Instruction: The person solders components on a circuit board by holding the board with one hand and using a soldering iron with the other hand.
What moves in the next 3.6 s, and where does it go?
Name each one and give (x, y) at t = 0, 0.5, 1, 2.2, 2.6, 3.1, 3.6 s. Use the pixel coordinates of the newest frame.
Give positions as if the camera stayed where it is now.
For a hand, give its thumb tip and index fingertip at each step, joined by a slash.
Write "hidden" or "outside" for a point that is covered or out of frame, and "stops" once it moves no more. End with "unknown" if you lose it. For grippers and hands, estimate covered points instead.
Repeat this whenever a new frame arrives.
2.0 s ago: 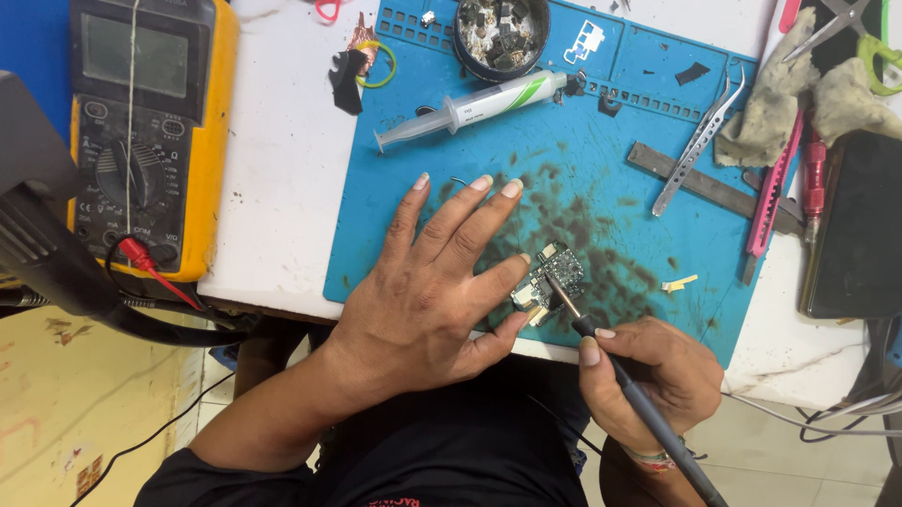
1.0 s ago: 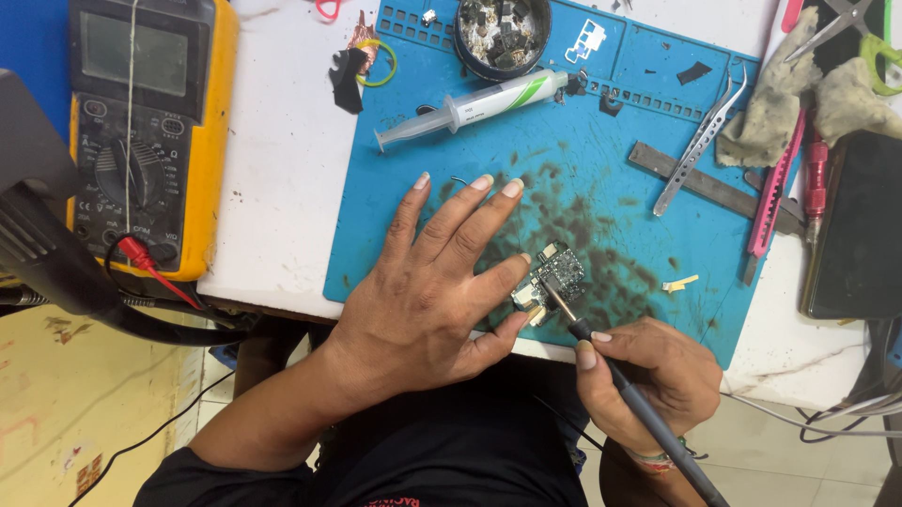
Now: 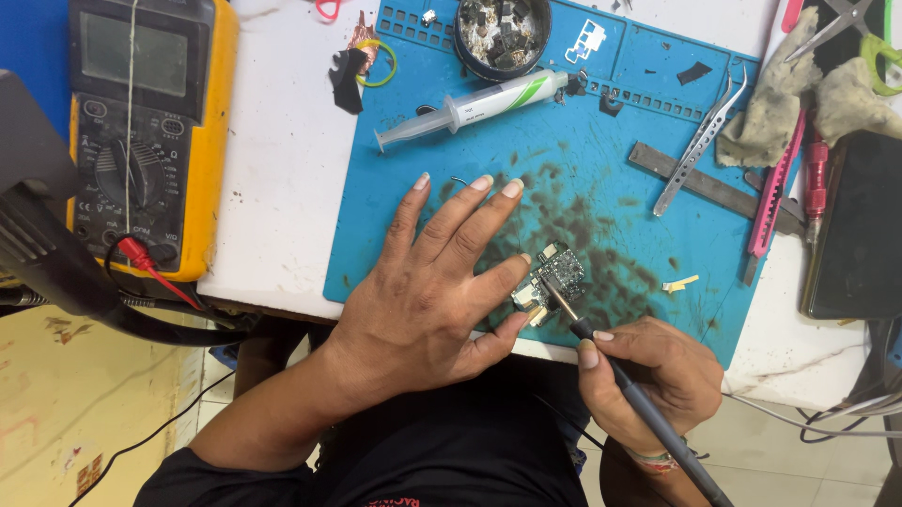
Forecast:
soldering iron with grey handle: (634, 397) (638, 394) (634, 399) (632, 399) (644, 396) (640, 380) (639, 371)
left hand: (527, 323)/(514, 266) (526, 323)/(515, 267) (528, 322)/(513, 267) (527, 323)/(515, 267) (528, 324)/(516, 267) (536, 338)/(503, 270) (507, 320)/(525, 248)
right hand: (591, 338)/(607, 336) (595, 336)/(610, 333) (591, 340)/(605, 337) (590, 338)/(607, 337) (604, 337)/(620, 333) (598, 319)/(618, 293) (603, 336)/(639, 299)

